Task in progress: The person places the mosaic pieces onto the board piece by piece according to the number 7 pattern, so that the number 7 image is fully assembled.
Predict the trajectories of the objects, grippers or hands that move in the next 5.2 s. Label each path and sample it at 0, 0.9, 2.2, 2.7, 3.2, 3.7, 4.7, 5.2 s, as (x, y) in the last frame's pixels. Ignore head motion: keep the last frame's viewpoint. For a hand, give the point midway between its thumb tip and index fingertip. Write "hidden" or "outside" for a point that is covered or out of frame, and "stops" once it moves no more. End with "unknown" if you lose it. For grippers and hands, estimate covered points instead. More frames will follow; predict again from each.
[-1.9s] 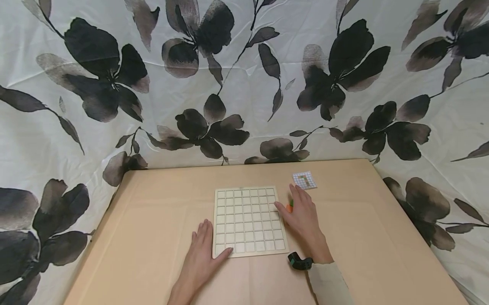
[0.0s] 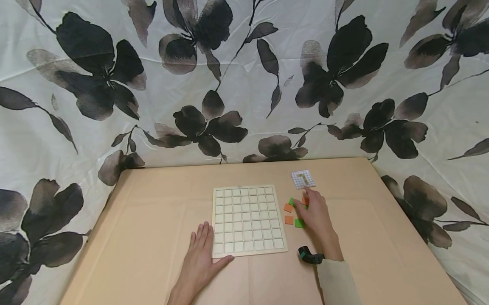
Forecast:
orange square mosaic tile: (304, 202) (304, 202) (303, 198) (302, 200) (302, 200) (298, 196) (282, 188) (273, 186)
right hand: (300, 195) (308, 201) (304, 199) (304, 201) (305, 201) (300, 197) (284, 189) (274, 187)

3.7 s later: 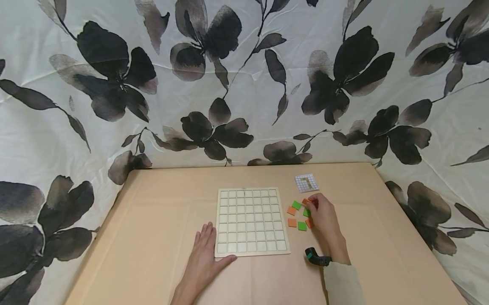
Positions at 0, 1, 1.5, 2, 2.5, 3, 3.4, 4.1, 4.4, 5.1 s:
orange square mosaic tile: (306, 202) (290, 194) (280, 193) (270, 193) (258, 196) (249, 196) (245, 198) (241, 201) stops
right hand: (307, 203) (291, 195) (282, 193) (271, 194) (258, 197) (248, 196) (244, 197) (240, 200) stops

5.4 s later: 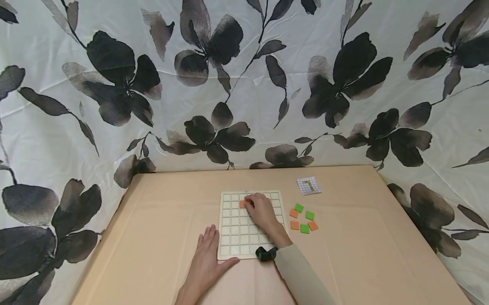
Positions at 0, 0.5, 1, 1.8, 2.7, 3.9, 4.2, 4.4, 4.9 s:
right hand: (243, 202) (244, 200) (245, 201) (250, 203) (260, 198) (277, 195) (283, 194) (287, 194) (294, 194)

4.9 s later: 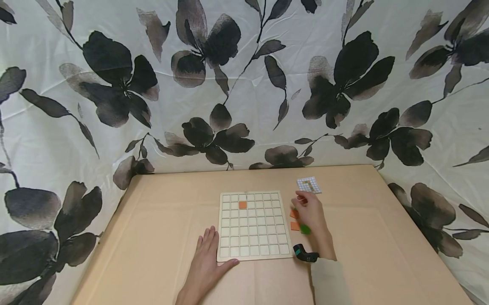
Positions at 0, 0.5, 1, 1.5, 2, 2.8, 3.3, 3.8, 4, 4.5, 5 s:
right hand: (294, 197) (298, 198) (300, 201) (301, 205) (300, 209) (299, 213) (299, 209) (300, 205) (301, 205) (301, 204) (299, 201)

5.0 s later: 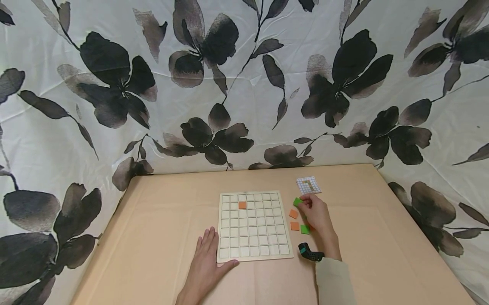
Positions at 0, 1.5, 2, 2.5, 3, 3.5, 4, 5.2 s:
green square mosaic tile: (297, 202) (279, 201) (273, 201) (264, 203) (258, 204) (253, 206) stops
right hand: (299, 203) (280, 202) (273, 201) (265, 202) (258, 204) (253, 205) stops

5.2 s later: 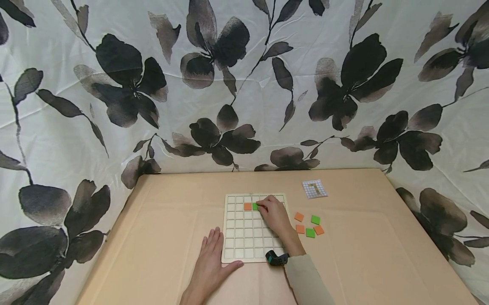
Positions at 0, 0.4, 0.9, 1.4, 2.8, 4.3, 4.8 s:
right hand: (255, 206) (256, 208) (261, 208) (268, 206) (288, 210) (295, 218) (295, 218)

